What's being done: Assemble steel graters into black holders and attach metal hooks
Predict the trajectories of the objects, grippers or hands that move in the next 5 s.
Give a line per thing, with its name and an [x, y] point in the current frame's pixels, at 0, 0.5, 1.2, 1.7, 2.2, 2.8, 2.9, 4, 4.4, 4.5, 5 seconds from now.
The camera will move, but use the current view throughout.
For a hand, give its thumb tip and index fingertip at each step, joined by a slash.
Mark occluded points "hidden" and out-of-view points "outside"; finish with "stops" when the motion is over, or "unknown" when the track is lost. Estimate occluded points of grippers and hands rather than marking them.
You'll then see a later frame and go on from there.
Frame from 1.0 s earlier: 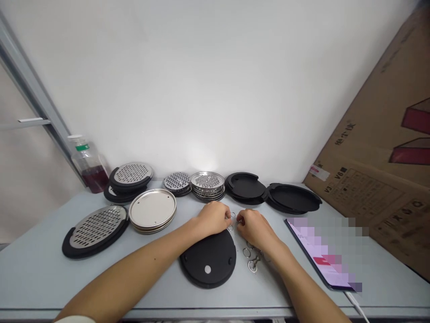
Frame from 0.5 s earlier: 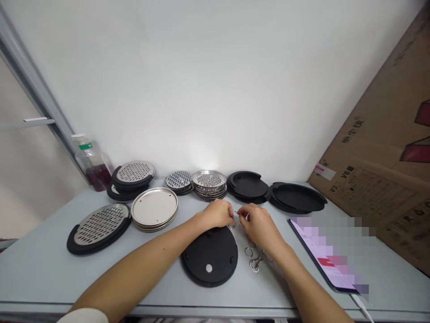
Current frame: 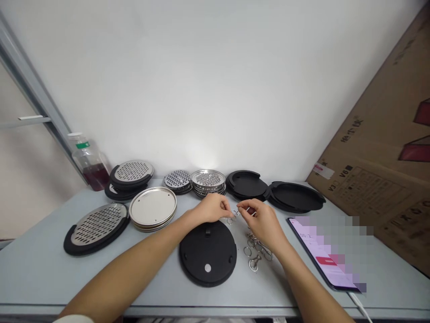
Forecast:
metal hook: [237, 211] [223, 217] [215, 220] [216, 214] [218, 213] [219, 212] [220, 211] [213, 221] [215, 217] [215, 217] [216, 221]
small metal ring: [230, 220] hidden hidden [208, 216] [209, 216] [208, 213] [209, 213] [210, 221] [210, 220] [210, 220] [213, 221]
left hand: [234, 217]/[229, 214] [208, 220]/[209, 221] [212, 219]/[213, 227] [211, 220]/[212, 212] [209, 218]/[213, 213] [208, 214]/[210, 210] [208, 214]/[211, 212] [212, 218]/[214, 218] [211, 215]/[211, 217] [211, 216]/[212, 217] [214, 222]/[215, 222]
right hand: [241, 208]/[237, 208] [226, 217]/[226, 217] [220, 223]/[213, 219] [225, 215]/[219, 213] [225, 214]/[219, 213] [226, 214]/[220, 212] [225, 214]/[220, 212] [219, 222]/[211, 224] [221, 219]/[211, 215] [222, 218]/[212, 215] [220, 222]/[210, 218]

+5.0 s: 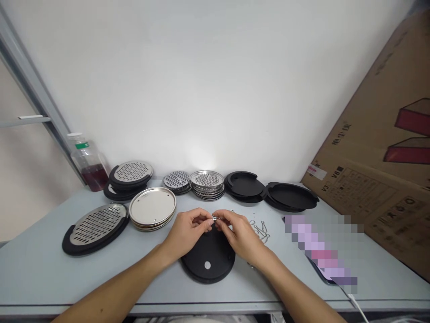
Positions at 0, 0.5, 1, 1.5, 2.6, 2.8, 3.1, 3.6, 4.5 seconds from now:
metal hook: [216, 220] [214, 221] [215, 221] [214, 222] [212, 219] [214, 216] [214, 219] [213, 206] [209, 226]
small metal ring: [213, 220] [212, 221] [212, 221] [212, 222] [210, 219] [212, 216] [212, 219] [211, 206] [207, 226]
left hand: [214, 221]/[215, 221] [212, 220]/[217, 219] [211, 219]/[217, 219] [211, 219]/[213, 222] [207, 214]/[209, 219] [206, 210]/[208, 212] [211, 218]/[213, 217] [210, 206]/[213, 205] [204, 224]/[211, 225]
right hand: [219, 221]/[210, 217] [217, 222]/[207, 221] [216, 223]/[219, 237] [217, 222]/[211, 234] [216, 221]/[218, 236] [216, 218]/[225, 234] [213, 223]/[217, 234] [217, 211]/[212, 210] [214, 227]/[212, 229]

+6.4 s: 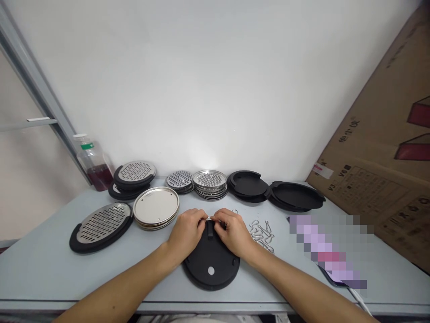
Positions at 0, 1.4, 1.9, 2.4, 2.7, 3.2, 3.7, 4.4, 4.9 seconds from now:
black round holder with perforated steel grater: [211, 256] [210, 257] [211, 256] [211, 254] [213, 256] [210, 262] [211, 263] [200, 250] [206, 249]
left hand: [202, 221]/[208, 222] [207, 222]/[213, 226] [205, 220]/[213, 220] [210, 215]/[215, 214] [215, 218]/[216, 220] [218, 217]/[220, 221] [217, 215]/[220, 222] [203, 195]/[203, 204] unknown
right hand: [219, 224]/[211, 224] [221, 224]/[217, 229] [222, 223]/[214, 222] [217, 212]/[213, 207] [212, 213]/[213, 215] [213, 212]/[213, 214] [213, 209]/[214, 210] [214, 205]/[200, 209] [211, 221]/[214, 227]

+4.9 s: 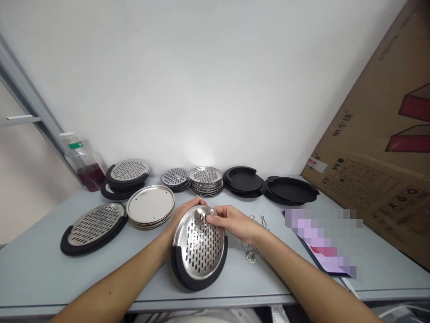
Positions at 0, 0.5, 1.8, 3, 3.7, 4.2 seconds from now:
black round holder with perforated steel grater: [200, 248] [207, 251] [209, 254] [210, 231] stops
right hand: [206, 218]/[210, 224] [205, 222]/[201, 220] [208, 226]/[200, 210] [215, 198]/[211, 199] stops

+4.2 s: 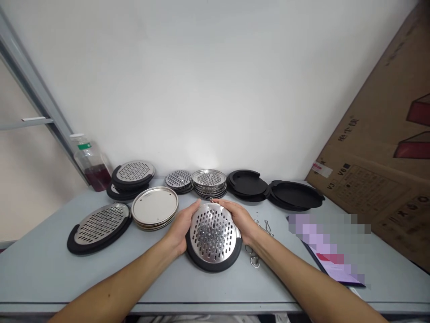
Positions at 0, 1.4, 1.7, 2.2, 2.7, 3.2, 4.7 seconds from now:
black round holder with perforated steel grater: [214, 236] [212, 235] [212, 234] [211, 236] [207, 243] [138, 205] [101, 218]
left hand: [204, 203]/[206, 210] [224, 285]/[224, 213] [230, 291]/[227, 214] [223, 279]/[229, 217] [212, 282]/[223, 220] [142, 229]/[150, 184] [177, 207]/[173, 211]
right hand: [218, 202]/[213, 200] [220, 238]/[211, 202] [221, 235]/[213, 200] [220, 238]/[208, 205] [224, 223]/[215, 201] [220, 214]/[216, 202] [213, 257]/[210, 221]

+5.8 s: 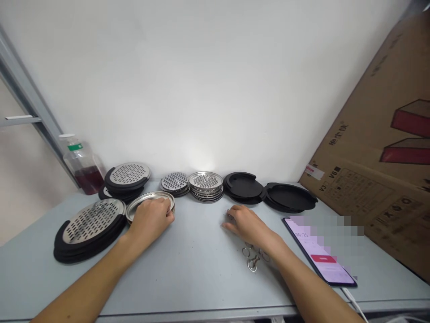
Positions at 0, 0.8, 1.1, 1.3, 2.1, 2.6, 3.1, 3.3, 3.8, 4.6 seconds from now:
plain round steel plate: [150, 208] [205, 239] [210, 243] [210, 245] stops
left hand: [167, 209]/[166, 214] [210, 258]/[210, 267] [220, 262]/[219, 259] [197, 221]/[203, 219] [196, 223]/[199, 222] [195, 221]/[199, 224] [197, 222]/[199, 222] [190, 204]/[191, 197] [179, 189]/[177, 186] [175, 184]/[171, 184]

